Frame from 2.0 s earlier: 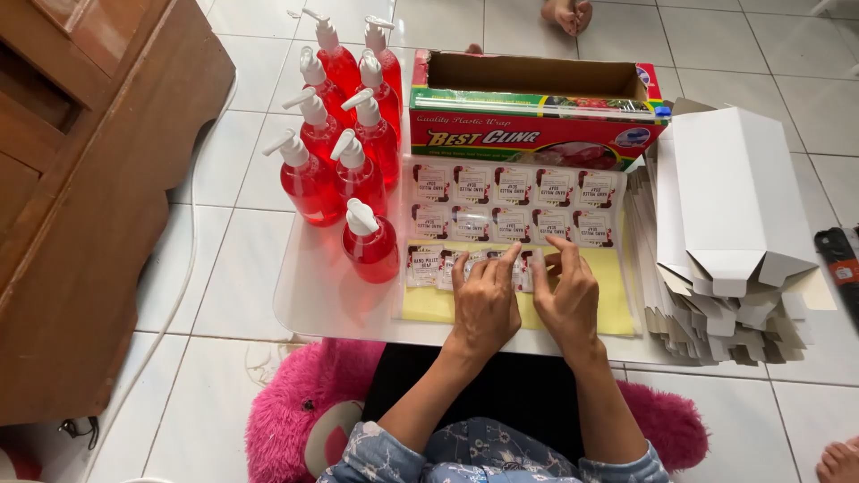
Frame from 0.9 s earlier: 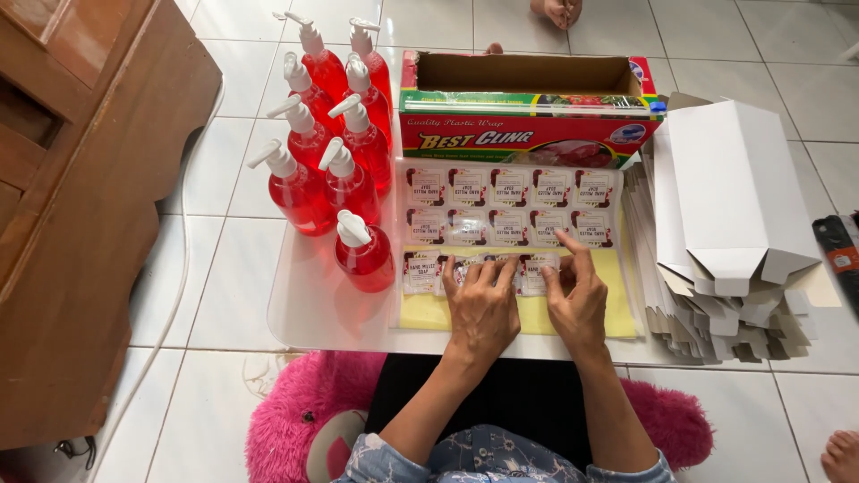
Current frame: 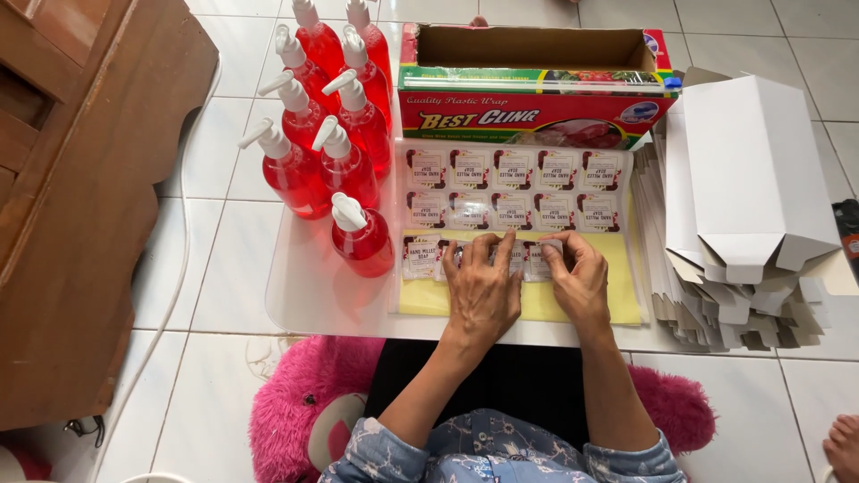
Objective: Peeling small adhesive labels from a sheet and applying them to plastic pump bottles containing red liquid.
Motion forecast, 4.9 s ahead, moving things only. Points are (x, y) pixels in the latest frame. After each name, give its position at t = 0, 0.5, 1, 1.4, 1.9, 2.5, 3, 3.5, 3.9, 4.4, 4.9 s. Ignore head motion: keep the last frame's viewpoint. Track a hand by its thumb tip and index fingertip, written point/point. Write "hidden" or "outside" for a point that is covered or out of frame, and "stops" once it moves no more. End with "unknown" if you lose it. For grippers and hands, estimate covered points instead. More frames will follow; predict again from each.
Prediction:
small white soap label: (538, 262) (535, 256) (535, 256) (534, 252) (535, 252) (534, 252) (540, 262) (541, 262) (541, 264) (539, 268) (563, 267)
left hand: (515, 268)/(512, 231) (509, 270)/(514, 242) (521, 283)/(520, 250) (525, 268)/(521, 266) (523, 263)/(517, 262) (502, 262)/(507, 251) (523, 272)/(513, 270) (527, 243)/(525, 244) (520, 236)/(526, 244) (516, 237)/(520, 235) (517, 243)/(513, 238)
right hand: (547, 248)/(541, 244) (549, 264)/(531, 268) (528, 265)/(534, 267) (528, 272)/(533, 264) (535, 261)/(532, 261) (533, 260)/(535, 262) (537, 250)/(537, 242) (537, 252)/(542, 249) (536, 254)/(543, 253) (538, 264)/(546, 262) (574, 256)/(580, 255)

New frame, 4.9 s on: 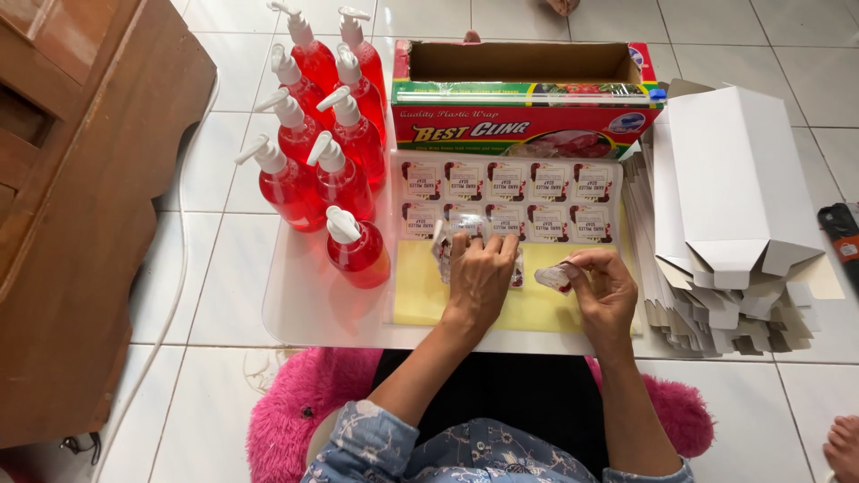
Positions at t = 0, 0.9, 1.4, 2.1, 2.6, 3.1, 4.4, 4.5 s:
red pump bottle: (358, 254) (363, 265) (396, 275) (519, 279) (549, 212) (525, 207) (510, 194) (510, 194)
small white soap label: (556, 276) (545, 268) (561, 260) (573, 255) (601, 200) (585, 189) (555, 212) (554, 213)
strip of soap labels: (446, 255) (494, 270) stops
left hand: (511, 252)/(507, 247) (416, 270)/(324, 245) (429, 299)/(383, 250) (510, 296)/(539, 247) (538, 212)/(568, 192) (529, 217)/(536, 187) (514, 195)/(504, 156) (513, 195)/(505, 156)
right hand: (566, 265)/(573, 264) (553, 260)/(565, 245) (584, 253)/(590, 240) (576, 262)/(589, 247) (615, 198)/(618, 189) (597, 190)/(599, 184) (547, 220)/(562, 191) (547, 220)/(562, 192)

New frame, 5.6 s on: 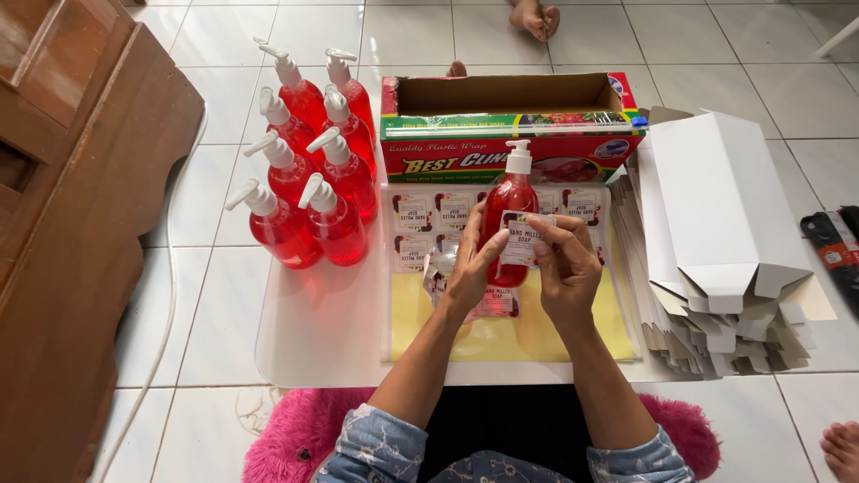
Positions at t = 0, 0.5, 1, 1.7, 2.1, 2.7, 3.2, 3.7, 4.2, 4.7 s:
red pump bottle: (510, 225) (509, 224) (508, 224) (503, 223) (501, 224) (494, 225) stops
small white soap label: (522, 239) (520, 241) (518, 239) (512, 237) (512, 239) (506, 240) (497, 231) stops
left hand: (504, 234)/(502, 195) (507, 238)/(503, 197) (504, 225)/(503, 195) (495, 223)/(497, 193) (492, 217)/(497, 194) (487, 220)/(488, 197) (467, 222)/(479, 190) (464, 225)/(479, 188) (477, 225)/(481, 187) (477, 225)/(482, 187)
right hand: (536, 243)/(530, 219) (530, 244)/(527, 221) (530, 242)/(528, 219) (523, 246)/(529, 218) (522, 247)/(525, 219) (516, 243)/(517, 224) (490, 278)/(496, 220) (491, 281)/(501, 220) (490, 280)/(501, 216) (504, 275)/(522, 213)

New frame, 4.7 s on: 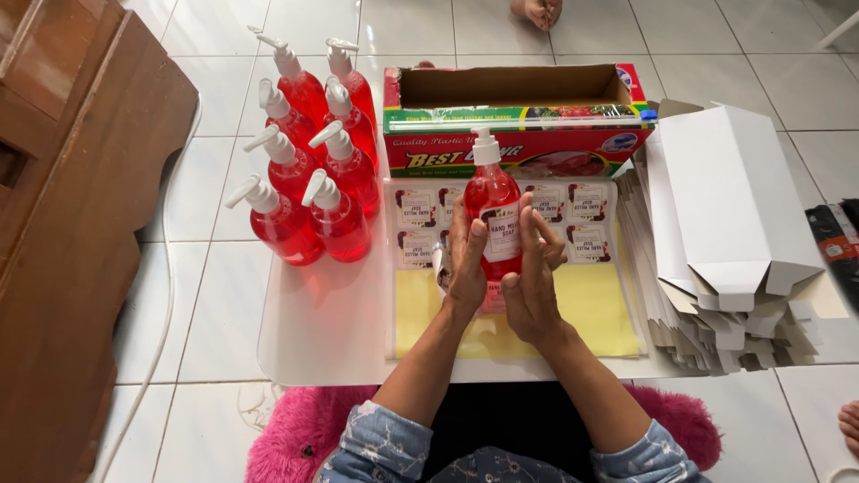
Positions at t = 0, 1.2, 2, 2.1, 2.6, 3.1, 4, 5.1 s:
small white soap label: (501, 232) (492, 228) (499, 235) (502, 238) (501, 235) (499, 235) (518, 234) (509, 230)
left hand: (480, 222)/(485, 183) (444, 214)/(466, 177) (463, 216)/(476, 180) (457, 216)/(479, 182) (451, 217)/(479, 181) (450, 219)/(487, 185) (470, 235)/(487, 178) (513, 234)/(497, 187)
right hand: (508, 274)/(526, 210) (538, 262)/(536, 196) (535, 256)/(526, 195) (542, 253)/(531, 193) (532, 268)/(530, 200) (521, 272)/(516, 205) (502, 284)/(496, 213) (547, 256)/(539, 193)

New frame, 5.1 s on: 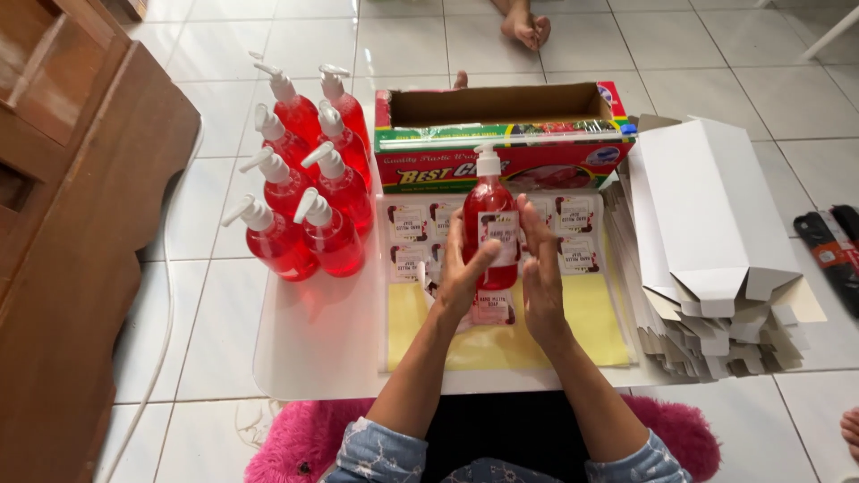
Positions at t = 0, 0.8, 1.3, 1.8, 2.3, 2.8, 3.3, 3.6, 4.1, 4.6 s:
red pump bottle: (490, 231) (503, 223) (506, 232) (507, 246) (517, 247) (514, 246) (519, 246) (530, 245) (534, 246) (398, 282)
small white soap label: (498, 239) (513, 234) (513, 242) (513, 261) (521, 264) (523, 262) (523, 266) (530, 264) (535, 271) (402, 318)
left hand: (501, 242)/(486, 198) (516, 251)/(490, 190) (488, 238)/(487, 201) (508, 243)/(510, 203) (499, 237)/(515, 202) (518, 245)/(515, 204) (530, 255)/(518, 203) (505, 235)/(516, 207) (540, 277)/(511, 206) (387, 343)/(370, 241)
right hand: (533, 264)/(525, 203) (545, 240)/(524, 212) (566, 234)/(534, 215) (546, 236)/(519, 217) (562, 234)/(527, 229) (558, 232)/(523, 234) (562, 238)/(529, 230) (562, 230)/(542, 232) (575, 246)/(532, 233) (439, 270)/(406, 240)

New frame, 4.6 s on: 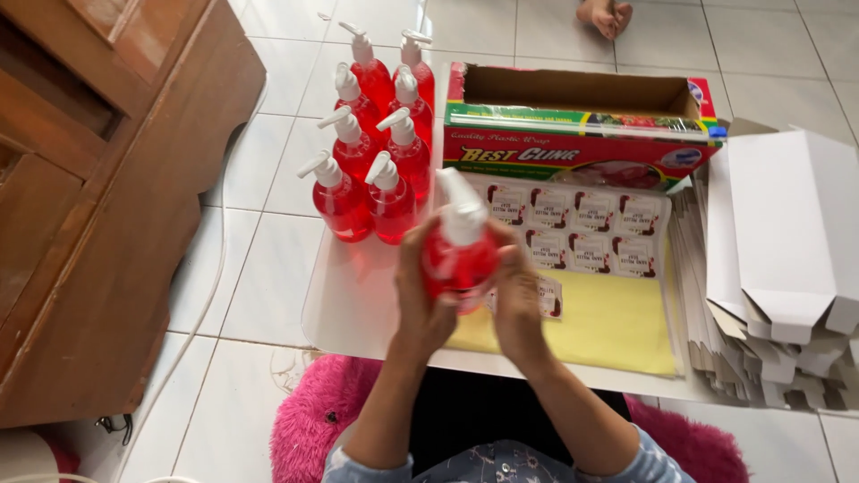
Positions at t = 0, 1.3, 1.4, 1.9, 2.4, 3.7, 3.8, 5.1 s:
red pump bottle: (460, 259) (370, 283) (371, 283) (380, 276) stops
small white soap label: (464, 294) (381, 306) (381, 308) (409, 300) (409, 300) hidden hidden hidden
left hand: (457, 313)/(444, 214) (319, 281)/(372, 254) (330, 286)/(374, 252) (372, 299)/(344, 279) (567, 207)/(567, 189) (475, 113)/(456, 109) (474, 111)/(458, 112) (494, 95)/(483, 105)
right hand: (511, 251)/(478, 217) (387, 311)/(390, 256) (391, 313)/(390, 257) (460, 320)/(449, 293) (619, 186)/(615, 168) (695, 122)/(721, 131) (698, 129)/(717, 138) (688, 107)/(686, 119)

